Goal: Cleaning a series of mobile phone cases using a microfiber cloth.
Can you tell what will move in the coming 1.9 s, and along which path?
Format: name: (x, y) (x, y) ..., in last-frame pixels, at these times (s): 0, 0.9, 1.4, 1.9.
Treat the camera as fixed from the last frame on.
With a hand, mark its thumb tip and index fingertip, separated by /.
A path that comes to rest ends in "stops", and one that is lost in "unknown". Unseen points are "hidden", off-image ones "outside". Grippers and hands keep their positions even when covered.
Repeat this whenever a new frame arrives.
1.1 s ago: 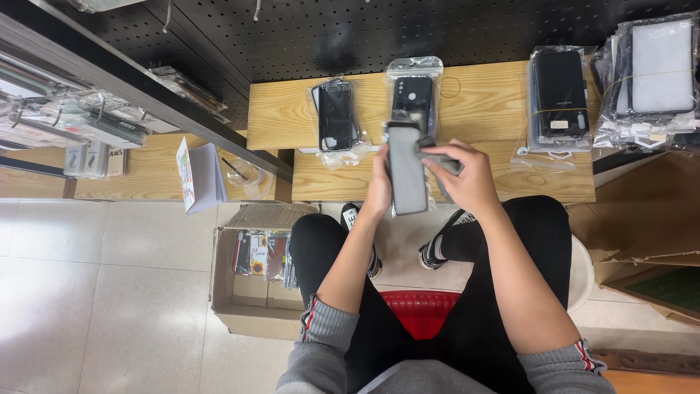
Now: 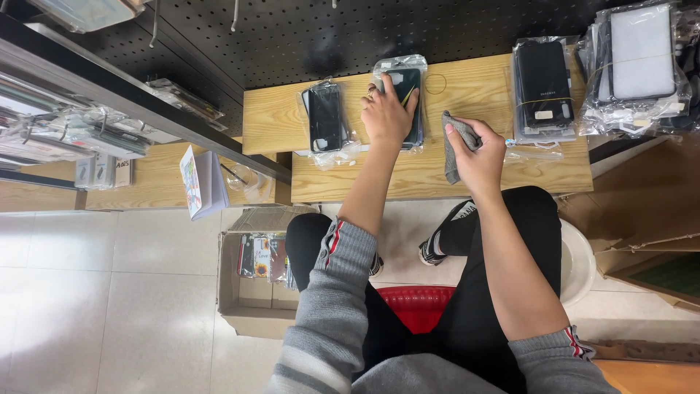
gray microfiber cloth: (457, 142) (453, 147) (415, 159) (412, 186)
bagged black phone case: (325, 117) (323, 107) (363, 171) (368, 141)
left hand: (419, 92)/(382, 78) (336, 115)/(309, 108) (375, 173)/(383, 159) (376, 153)/(372, 133)
right hand: (447, 128)/(451, 120) (444, 129)/(447, 121) (394, 165)/(397, 122) (390, 170)/(401, 177)

